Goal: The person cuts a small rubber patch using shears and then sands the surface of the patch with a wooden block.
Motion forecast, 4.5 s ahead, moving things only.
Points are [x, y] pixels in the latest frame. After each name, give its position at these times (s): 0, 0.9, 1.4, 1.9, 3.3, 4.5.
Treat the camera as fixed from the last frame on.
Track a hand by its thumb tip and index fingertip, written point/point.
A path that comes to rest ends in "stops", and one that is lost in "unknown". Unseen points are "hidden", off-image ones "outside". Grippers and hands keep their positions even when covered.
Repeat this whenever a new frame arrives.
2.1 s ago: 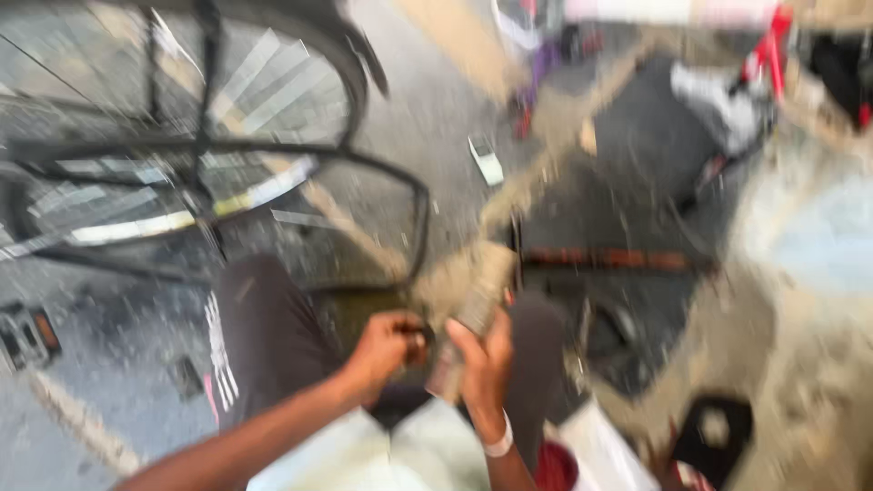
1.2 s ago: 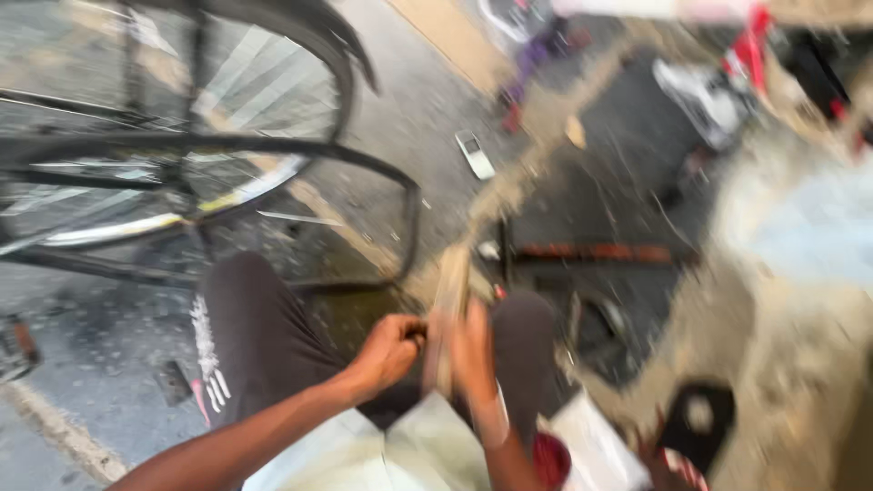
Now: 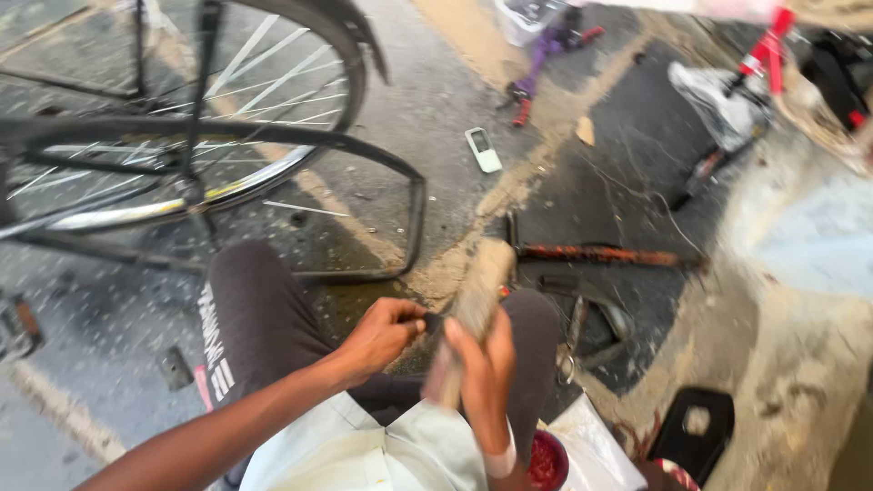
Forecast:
wooden sanding block: [471, 319] [465, 298] [491, 257] [475, 336] [452, 295] [565, 252]
small black rubber patch: [431, 322] [430, 324] [414, 313] [422, 305] [418, 316] hidden
left hand: [423, 328]/[431, 328] [425, 331]/[436, 323] [414, 320]/[426, 315] [410, 314]/[425, 309] [413, 323]/[421, 316] [425, 279]/[417, 272]
right hand: [454, 326]/[470, 300] [453, 307]/[464, 287] [477, 302]/[494, 286] [463, 314]/[488, 293] [449, 302]/[464, 277] [559, 246]/[554, 235]

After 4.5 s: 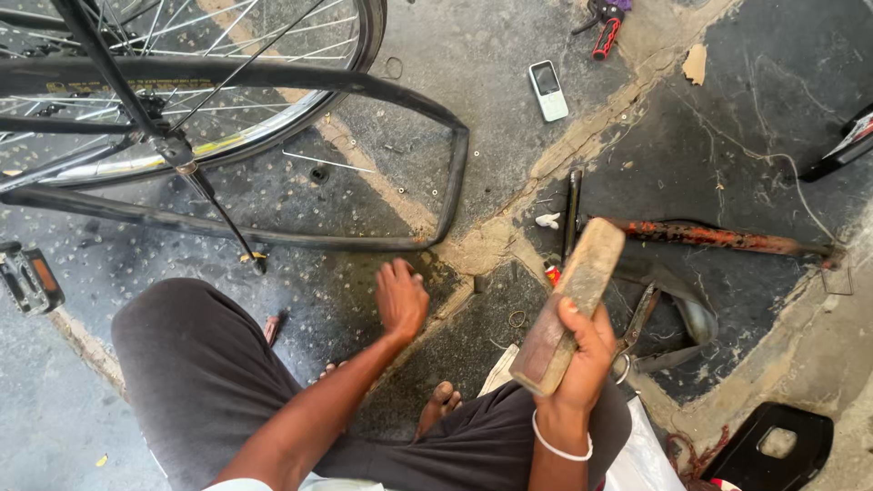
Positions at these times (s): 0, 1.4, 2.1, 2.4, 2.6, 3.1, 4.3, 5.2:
wooden sanding block: [570, 306] [551, 229] [463, 391] [455, 371] [434, 344] [428, 283] [495, 259] [571, 416]
black bicycle inner tube: [460, 134] [450, 204] [397, 262] [385, 291] [383, 294] [385, 298] [379, 293] [412, 289]
thin white stick: hidden hidden [339, 347] [360, 348] [370, 362] [383, 378] [427, 369] hidden
left hand: [417, 281]/[410, 271] [380, 404]/[385, 365] [336, 400]/[352, 390] [353, 400]/[362, 395] [355, 409]/[361, 407] [363, 417]/[360, 423] [355, 423]/[346, 429] [409, 393]/[420, 385]
right hand: [562, 298]/[562, 277] [562, 230]/[547, 213] [485, 386]/[449, 351] [447, 390]/[422, 349] [432, 370]/[419, 333] [457, 293]/[432, 270] [501, 272]/[475, 241] [487, 394]/[588, 364]

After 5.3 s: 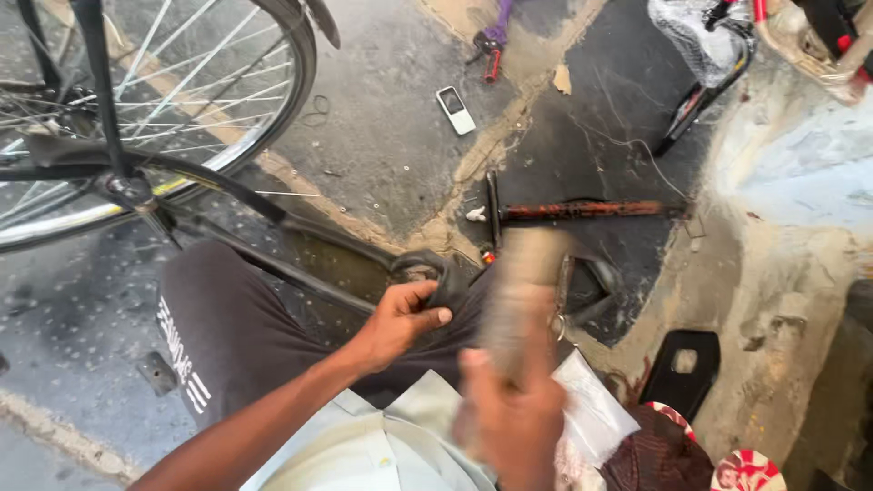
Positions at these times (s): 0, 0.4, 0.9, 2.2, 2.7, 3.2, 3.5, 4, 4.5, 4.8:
wooden sanding block: [511, 327] [484, 290] [578, 276] [581, 283] [478, 299] [549, 303] [561, 265] [473, 317] [547, 274] [540, 266]
black bicycle inner tube: [393, 262] [413, 269] [396, 267] [400, 264] [412, 270] [415, 267] [413, 256] [419, 267] [408, 259] [414, 262]
left hand: [444, 319]/[454, 308] [456, 323]/[464, 314] [459, 317]/[467, 302] [459, 327]/[466, 321] [457, 340]/[458, 337] [455, 333]/[456, 332] [457, 336]/[460, 334] [452, 343]/[453, 334] [449, 337]/[456, 325] [451, 345]/[460, 328]
right hand: [500, 310]/[558, 266] [495, 258]/[532, 226] [523, 251]/[570, 225] [534, 280]/[584, 258] [478, 314]/[520, 266] [514, 292]/[578, 262] [512, 267]/[575, 238] [480, 303]/[524, 257] [510, 273]/[578, 246] [498, 281]/[556, 251]

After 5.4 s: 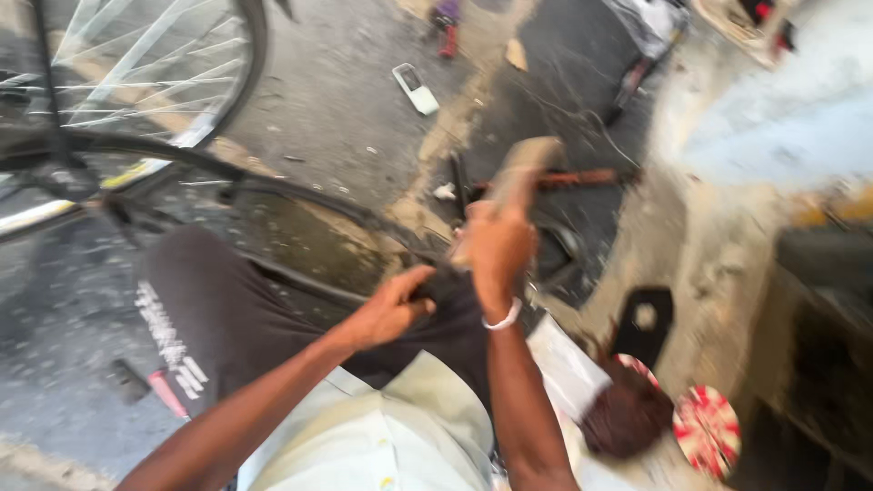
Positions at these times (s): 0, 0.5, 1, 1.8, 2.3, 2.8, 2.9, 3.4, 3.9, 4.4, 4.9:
wooden sanding block: [507, 199] [493, 297] [496, 219] [463, 224] [541, 227] [483, 285] [552, 231] [512, 285] [525, 239] [549, 223] [541, 308]
black bicycle inner tube: [396, 233] [387, 236] [392, 233] [407, 229] [418, 250] [402, 250] [404, 262] [422, 248] [432, 243] [414, 263] [416, 255]
left hand: [436, 318]/[445, 299] [432, 314]/[443, 284] [420, 318]/[432, 284] [421, 320]/[433, 316] [443, 315]/[453, 313] [449, 313]/[461, 304] [452, 321]/[462, 314] [457, 318]/[472, 307] [478, 331]/[479, 320] [472, 315]/[480, 306] [472, 304]/[483, 294]
right hand: [479, 228]/[521, 197] [473, 280]/[519, 230] [483, 245]/[505, 227] [474, 229]/[465, 198] [509, 243]/[543, 214] [488, 280]/[529, 237] [513, 261]/[555, 233] [528, 273]/[514, 244] [542, 240]/[516, 216] [536, 249]/[582, 214] [524, 284]/[579, 237]

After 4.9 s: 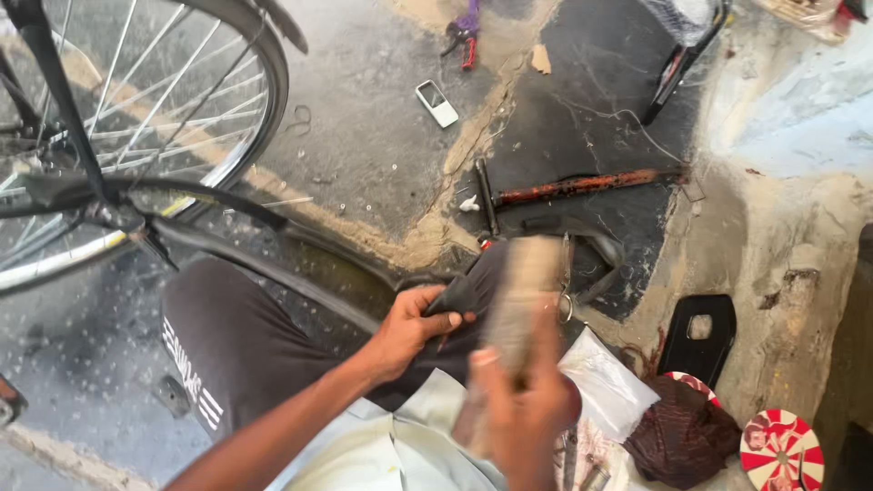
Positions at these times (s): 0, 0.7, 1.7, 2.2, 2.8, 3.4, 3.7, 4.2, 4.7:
wooden sanding block: [513, 334] [481, 343] [465, 315] [523, 292] [517, 268] [490, 254] [467, 269] [505, 317] [456, 269]
black bicycle inner tube: [393, 280] [398, 284] [387, 278] [382, 272] [383, 270] [390, 270] [369, 282] [380, 274] [363, 278]
left hand: [454, 327]/[465, 316] [449, 334]/[460, 316] [443, 337]/[457, 316] [438, 341]/[452, 317] [440, 349]/[453, 324] [437, 354]/[451, 326] [430, 359]/[449, 326] [425, 345]/[441, 320] [423, 361]/[441, 328]
right hand: [494, 308]/[550, 255] [479, 310]/[524, 262] [464, 300]/[500, 256] [497, 284]/[551, 255] [489, 286]/[540, 254] [473, 275]/[511, 252] [467, 293]/[504, 252] [480, 312]/[530, 271] [455, 295]/[491, 250]

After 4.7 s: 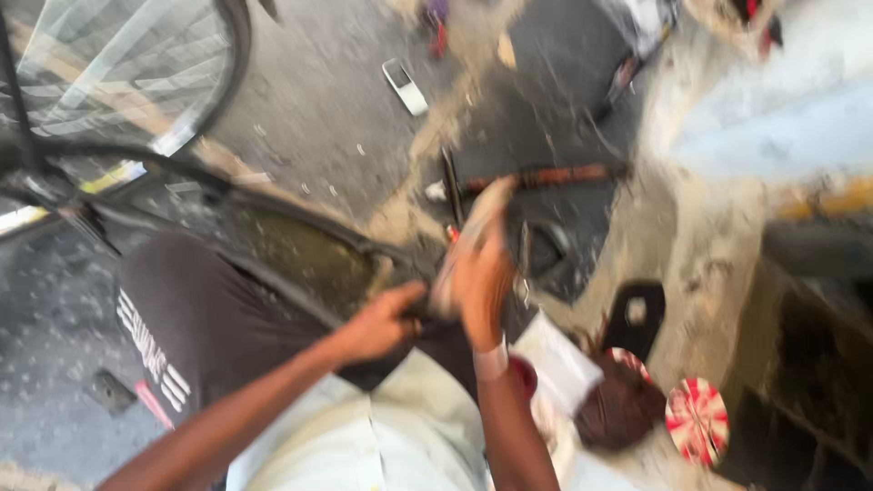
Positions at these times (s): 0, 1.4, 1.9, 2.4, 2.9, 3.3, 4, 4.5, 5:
wooden sanding block: [472, 245] [509, 242] [510, 319] [474, 225] [504, 213] [531, 302] [480, 310] [484, 284] [508, 279]
black bicycle inner tube: [375, 248] [380, 259] [372, 249] [372, 256] [424, 208] [373, 269] [385, 262] [389, 265] [398, 263]
left hand: [430, 334]/[450, 302] [428, 333]/[440, 324] [415, 317]/[429, 298] [415, 322]/[426, 305] [429, 328]/[435, 302] [430, 316]/[442, 298] [436, 310]/[449, 295] [448, 318]/[457, 291] [454, 339]/[461, 308]
right hand: [469, 271]/[506, 229] [485, 267]/[532, 231] [486, 310]/[540, 262] [461, 253]/[482, 228] [513, 227]/[490, 186] [510, 285]/[548, 225] [462, 279]/[513, 225] [474, 288]/[536, 260] [493, 273]/[550, 229]

